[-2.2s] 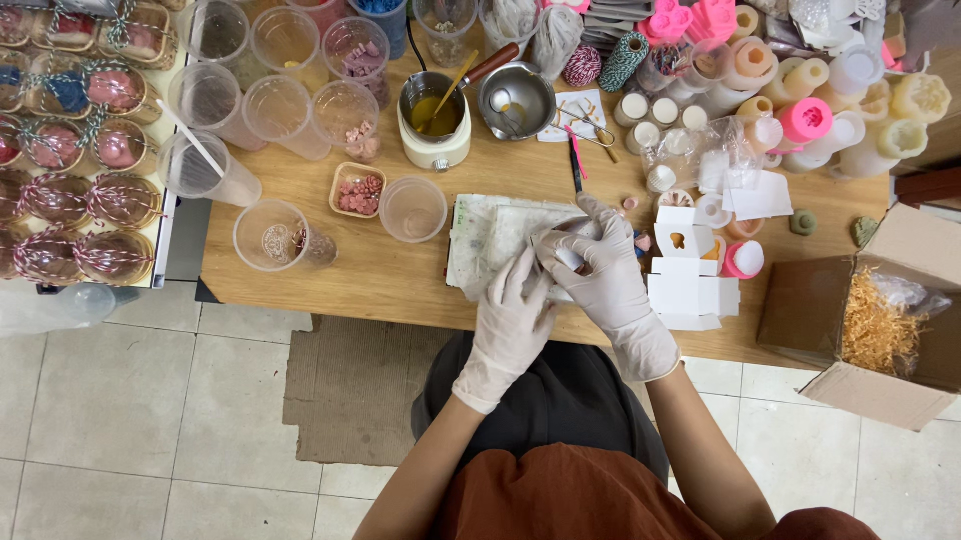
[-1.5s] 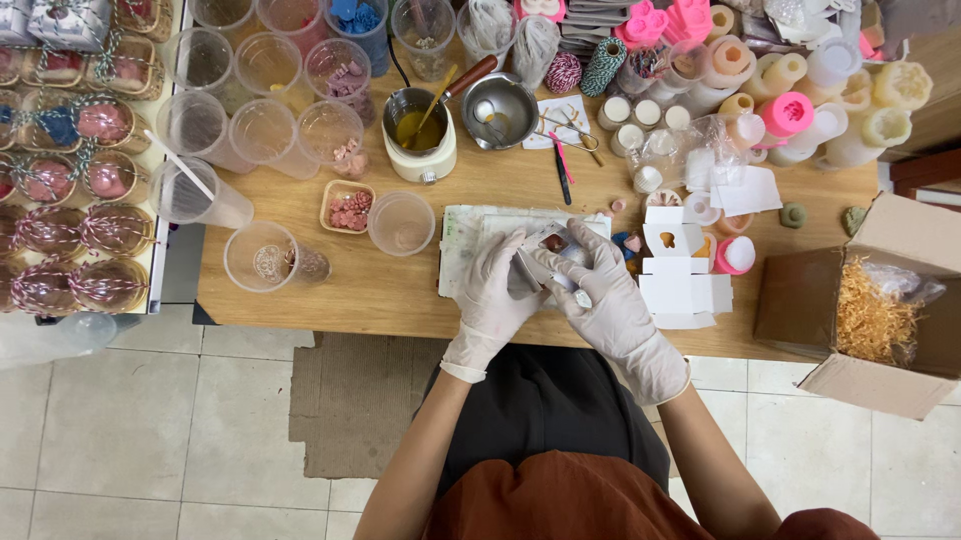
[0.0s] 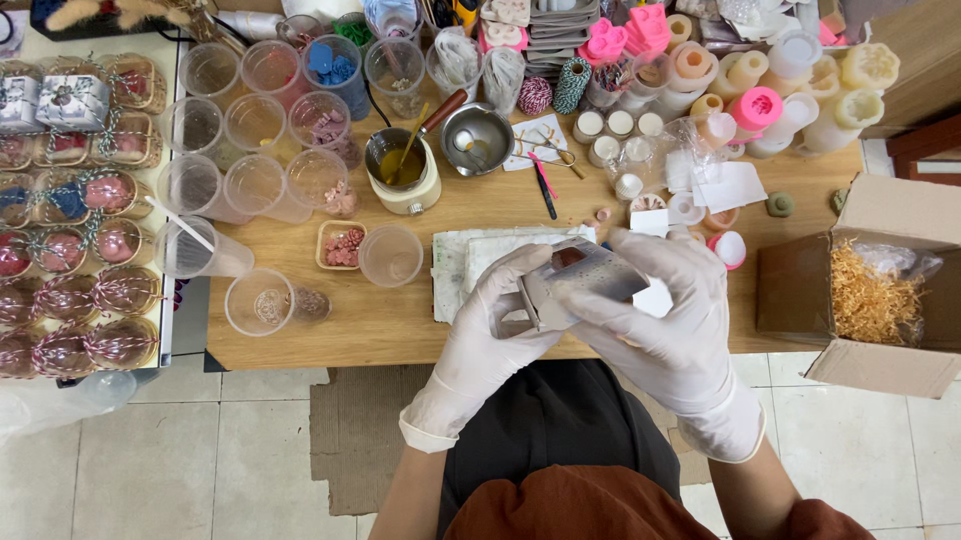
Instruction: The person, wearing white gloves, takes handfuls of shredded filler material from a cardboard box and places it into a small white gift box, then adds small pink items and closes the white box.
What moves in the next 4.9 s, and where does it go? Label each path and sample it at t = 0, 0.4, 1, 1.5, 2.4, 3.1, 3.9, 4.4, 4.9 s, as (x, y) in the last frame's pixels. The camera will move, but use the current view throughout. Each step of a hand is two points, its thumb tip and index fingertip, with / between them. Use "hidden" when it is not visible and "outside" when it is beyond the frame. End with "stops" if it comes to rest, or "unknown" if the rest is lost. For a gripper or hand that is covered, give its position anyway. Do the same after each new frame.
small white gift box with window lid: (574, 291) (585, 290) (610, 333) (596, 317) (572, 285) (528, 260) (522, 253) stops
small pink wax ball: hidden hidden hidden hidden (594, 311) (540, 276) (542, 272) (564, 266) hidden
small pink wax ball in paper cup: hidden hidden hidden hidden (560, 316) (520, 279) stops
small white paper cup liner: hidden hidden hidden hidden (596, 322) (542, 284) (537, 277) (534, 273) hidden
left hand: (562, 337)/(546, 253) (575, 349)/(563, 264) (584, 376)/(575, 326) (588, 380)/(558, 321) (566, 352)/(499, 250) (531, 297)/(480, 217) (529, 326)/(493, 278) (518, 327)/(480, 284) (519, 328)/(483, 283)
right hand: (577, 313)/(580, 295) (568, 349)/(582, 329) (590, 371)/(709, 359) (624, 375)/(624, 331) (608, 234)/(597, 209) (556, 277)/(555, 260) (543, 279)/(546, 263) (571, 267)/(567, 269) (518, 271)/(516, 248)

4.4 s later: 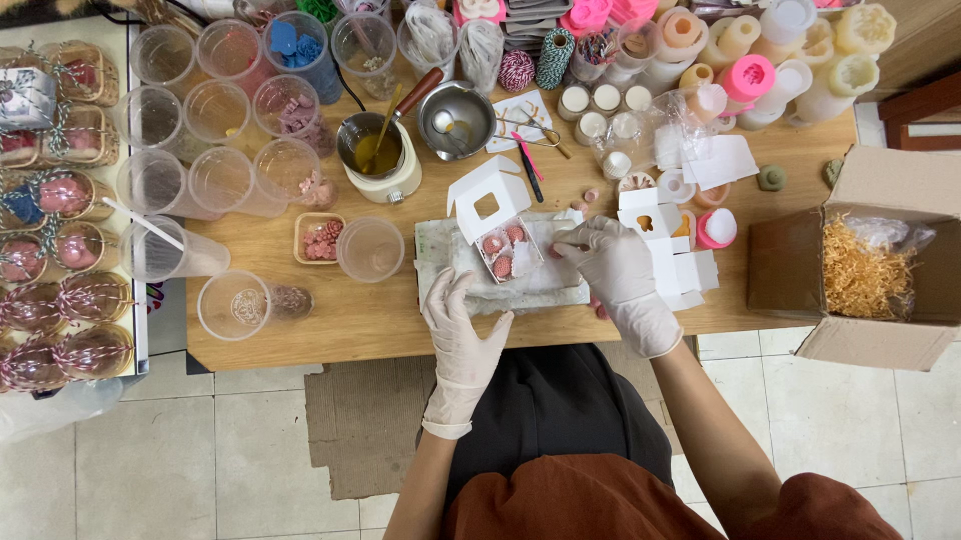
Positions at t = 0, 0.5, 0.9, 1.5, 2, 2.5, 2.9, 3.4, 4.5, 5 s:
small pink wax ball in paper cup: (502, 267) (502, 267) (501, 263) (502, 264) (509, 247) (496, 261) (476, 275) (477, 281) (511, 270) (505, 268)
small white paper cup liner: (524, 260) hidden hidden hidden hidden hidden (527, 254) (602, 227) (597, 241) (597, 241)
left hand: (510, 316)/(468, 274) (511, 317)/(471, 272) (509, 304)/(484, 268) (510, 302)/(483, 265) (502, 300)/(473, 265) (504, 278)/(488, 242) (486, 290)/(465, 255) (497, 290)/(483, 254) (513, 293)/(487, 258) (514, 288)/(496, 264)
right hand: (563, 252)/(559, 254) (508, 258)/(504, 234) (508, 265)/(509, 253) (507, 271)/(506, 249) (520, 258)/(521, 243) (516, 264)/(510, 249) (531, 250)/(540, 231) (615, 212)/(621, 203) (519, 271)/(522, 259) (514, 269)/(515, 261)

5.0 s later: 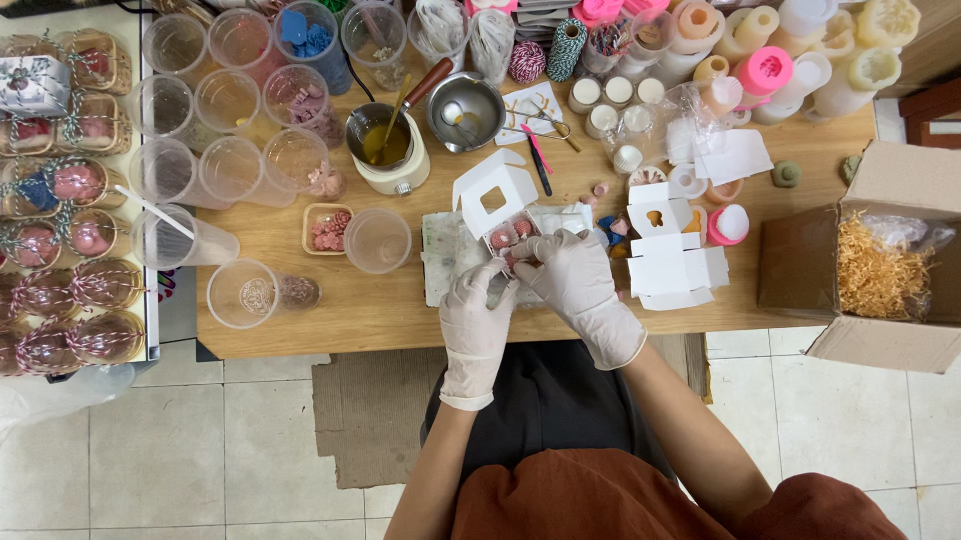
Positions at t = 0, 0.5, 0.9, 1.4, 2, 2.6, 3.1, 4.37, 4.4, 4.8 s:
small white paper cup liner: (602, 237) (602, 237) (602, 237) (602, 237) (602, 237) (602, 236) (611, 220) (550, 249) stops
left hand: (517, 285)/(500, 260) (512, 284)/(501, 258) (515, 283)/(491, 250) (495, 277)/(507, 261) (504, 274)/(509, 268) (519, 293)/(532, 246) (524, 287)/(536, 257) (532, 274)/(531, 261) (533, 274)/(531, 261) (527, 289)/(529, 268)
right hand: (517, 265)/(518, 257) (516, 266)/(520, 258) (516, 264)/(520, 253) (531, 257)/(527, 236) (638, 236)/(643, 231) (607, 235)/(607, 223) (628, 216)/(631, 213) (546, 242)/(551, 237) stops

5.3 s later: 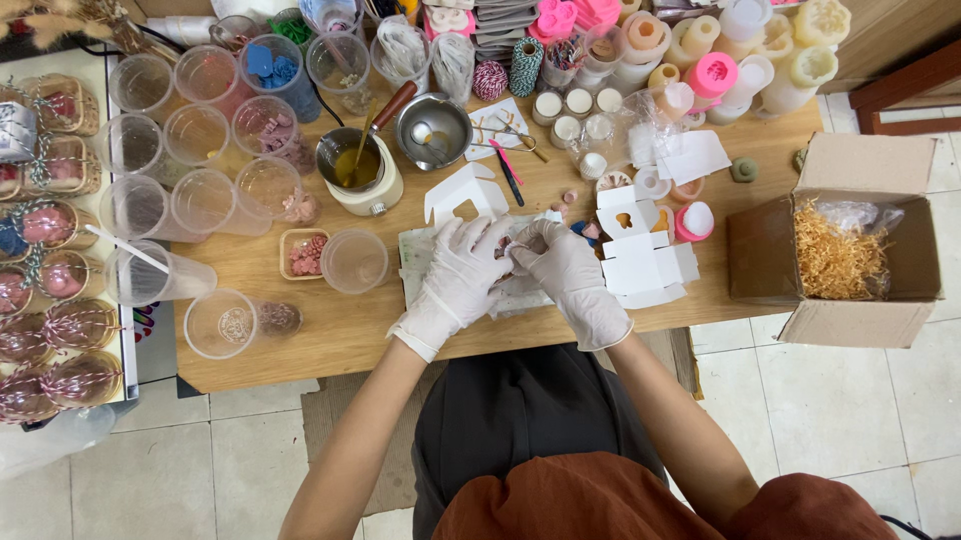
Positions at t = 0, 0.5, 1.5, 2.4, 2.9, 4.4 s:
small pink wax ball: (539, 244) (539, 244) hidden hidden (536, 245) (505, 265)
left hand: (502, 290)/(507, 261) (494, 305)/(506, 269) (496, 276)/(504, 263) (488, 278)/(491, 279) (492, 281)/(498, 277) (479, 269)/(476, 237)
right hand: (516, 252)/(521, 247) (521, 244)/(532, 244) (515, 257)/(525, 258) (503, 249)/(520, 233) (538, 258)/(533, 240) (522, 232)/(522, 218)

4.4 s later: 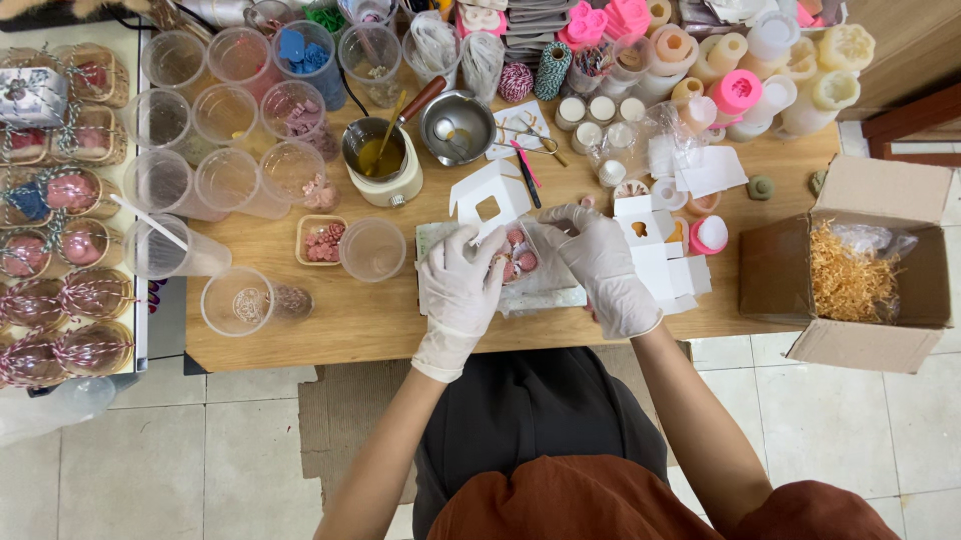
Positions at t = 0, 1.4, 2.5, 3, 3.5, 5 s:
left hand: (501, 264)/(501, 231) (515, 254)/(511, 227) (500, 276)/(450, 228) (496, 270)/(452, 224) (500, 274)/(458, 226) (521, 287)/(481, 246)
right hand: (545, 229)/(545, 216) (523, 232)/(532, 221) (527, 223)/(537, 177) (478, 264)/(483, 246) (482, 249)/(489, 244) (553, 248)/(536, 218)

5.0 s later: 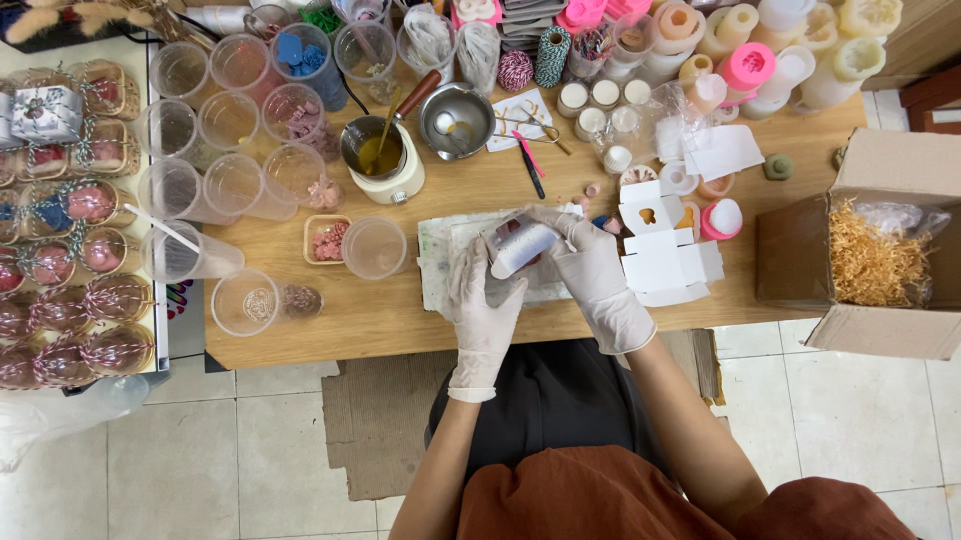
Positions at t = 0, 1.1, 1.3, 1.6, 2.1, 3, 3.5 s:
left hand: (523, 281)/(480, 241) (527, 306)/(493, 251) (513, 315)/(492, 250) (503, 302)/(500, 253) (508, 310)/(506, 253) (528, 297)/(501, 249) (514, 286)/(486, 225)
right hand: (553, 240)/(535, 211) (530, 300)/(542, 231) (509, 305)/(552, 228) (503, 291)/(545, 235) (515, 295)/(550, 233) (543, 287)/(545, 219) (532, 277)/(517, 218)

